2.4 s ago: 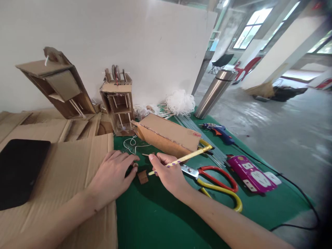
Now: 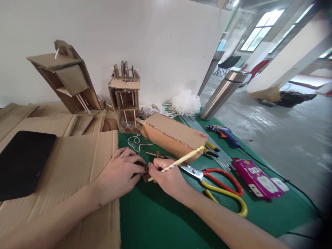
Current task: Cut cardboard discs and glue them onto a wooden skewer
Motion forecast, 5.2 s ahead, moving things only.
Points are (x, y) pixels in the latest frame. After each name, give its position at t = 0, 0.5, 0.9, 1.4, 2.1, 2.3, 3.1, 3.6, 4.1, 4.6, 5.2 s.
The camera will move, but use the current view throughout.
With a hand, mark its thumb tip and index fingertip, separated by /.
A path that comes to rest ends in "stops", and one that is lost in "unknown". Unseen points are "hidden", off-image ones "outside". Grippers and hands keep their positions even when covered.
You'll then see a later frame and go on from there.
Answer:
yellow patterned pencil: (176, 163) (176, 164) (176, 163) (176, 165) (207, 193) (190, 204) (184, 202) (184, 202) (184, 202) (184, 202) hidden
red and yellow scissors: (200, 176) (200, 176) (200, 176) (200, 176) (200, 176) (200, 176) (201, 177) (218, 181) (195, 169) (160, 151) (153, 167)
small square cardboard piece: (147, 177) (146, 177) (147, 177) (146, 177) (147, 175) (147, 175) (150, 172) (140, 156) (127, 146) (124, 141) (122, 141)
left hand: (140, 171)/(144, 179) (140, 172)/(144, 179) (140, 172)/(144, 179) (140, 171)/(144, 179) (133, 163)/(138, 170) (136, 161)/(139, 170) (141, 174)/(148, 170) (135, 162)/(136, 154) (127, 152)/(122, 146) (135, 143)/(131, 151) (134, 146)/(133, 160)
right hand: (147, 165)/(160, 177) (148, 165)/(160, 177) (149, 165)/(160, 177) (147, 166)/(158, 178) (163, 164)/(162, 171) (176, 175)/(165, 173) (218, 189)/(209, 175) (218, 191)/(216, 186) unknown

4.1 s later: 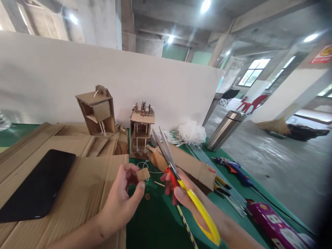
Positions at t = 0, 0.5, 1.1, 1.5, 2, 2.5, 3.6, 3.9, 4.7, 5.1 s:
red and yellow scissors: (212, 210) (177, 184) (173, 200) (174, 201) (174, 201) (174, 201) (176, 202) (176, 201) (179, 200) (175, 200)
left hand: (142, 180)/(138, 173) (153, 173)/(148, 180) (156, 179)/(154, 192) (158, 180)/(154, 193) (158, 179)/(155, 192) (157, 180)/(155, 190) (159, 178)/(154, 190) (156, 180)/(156, 188) (149, 182)/(153, 186) (147, 183)/(153, 187)

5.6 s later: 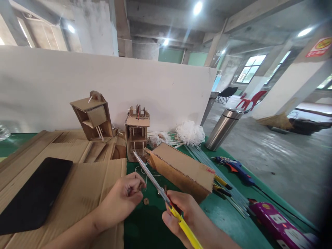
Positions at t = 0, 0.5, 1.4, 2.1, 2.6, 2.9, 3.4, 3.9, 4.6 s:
red and yellow scissors: (167, 201) (168, 191) (175, 191) (174, 190) (178, 195) (210, 224) (218, 228) (238, 227) (238, 227)
cardboard tower model with discs on top: (137, 136) (137, 136) (130, 126) (118, 122) (126, 126) (130, 128) (134, 129) stops
left hand: (142, 197)/(131, 199) (152, 208)/(147, 214) (126, 139)/(126, 143) (119, 135)/(122, 138) unknown
right hand: (161, 214)/(174, 218) (162, 197)/(174, 210) (165, 197)/(176, 209) (165, 197)/(175, 208) (174, 205)/(188, 213) (211, 239)/(217, 232) (237, 248)/(227, 225) (157, 198)/(153, 190) (159, 197)/(152, 188)

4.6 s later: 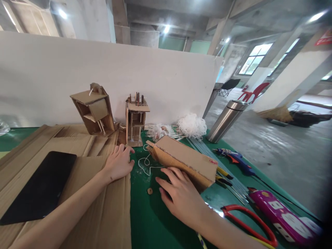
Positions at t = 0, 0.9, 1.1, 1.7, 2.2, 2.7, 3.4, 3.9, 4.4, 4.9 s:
small square cardboard piece: hidden hidden hidden hidden hidden (137, 159) (133, 152) (133, 150) (156, 167) (163, 175)
left hand: (132, 160)/(133, 154) (129, 147)/(131, 153) (130, 147)/(131, 153) (132, 148)/(133, 152) (134, 151)/(139, 149) (140, 157)/(141, 152) (135, 156)/(133, 148) (136, 154)/(135, 147) (156, 172)/(154, 160) (158, 175)/(159, 174)
right hand: (162, 187)/(156, 179) (144, 162)/(142, 154) (138, 161)/(141, 155) (140, 156)/(140, 153) (138, 149)/(137, 152) (141, 157)/(142, 161) (163, 128)/(165, 127) (157, 128)/(157, 129) (161, 171)/(165, 180) (168, 176)/(168, 183)

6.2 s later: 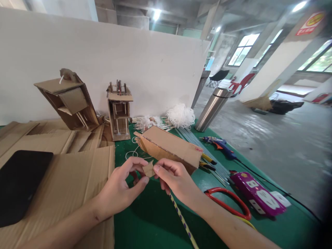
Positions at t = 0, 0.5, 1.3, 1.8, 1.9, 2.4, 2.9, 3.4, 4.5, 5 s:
red and yellow scissors: (210, 197) (210, 197) (201, 198) (206, 194) (211, 196) (173, 178) (153, 175) (155, 178) (154, 182) (153, 184)
small square cardboard piece: (149, 169) (149, 169) (147, 172) (144, 169) (143, 167) (133, 159) (128, 149) (128, 148) (127, 152) (126, 153)
left hand: (145, 177)/(146, 166) (145, 174)/(148, 165) (148, 179)/(144, 170) (145, 175)/(143, 167) (144, 172)/(141, 165) (137, 166)/(131, 153) (130, 156)/(129, 140) (130, 156)/(131, 134) (133, 157)/(135, 166) (132, 157)/(133, 173)
right hand: (152, 165)/(155, 177) (154, 167)/(156, 176) (219, 206)/(208, 196) (226, 217)/(215, 203) (220, 220)/(214, 205) (177, 211)/(156, 179) (163, 199)/(144, 190) (163, 201)/(147, 194) (160, 202)/(156, 202) (158, 208)/(158, 207)

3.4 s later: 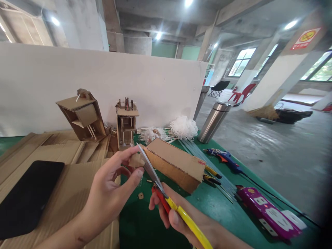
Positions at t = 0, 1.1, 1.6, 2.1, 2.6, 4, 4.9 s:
small square cardboard piece: (136, 161) (136, 164) (134, 166) (134, 166) (133, 166) (136, 169) (138, 168)
left hand: (138, 169)/(139, 148) (141, 170)/(142, 178) (140, 170)/(141, 185) (139, 171)/(139, 185) (137, 170)/(133, 188) (140, 174)/(131, 192) (140, 170)/(135, 190)
right hand: (169, 214)/(153, 207) (167, 214)/(162, 215) (165, 219)/(165, 221) (165, 217)/(166, 218) (165, 217)/(168, 217) (157, 213)/(169, 213) (168, 213)/(162, 212)

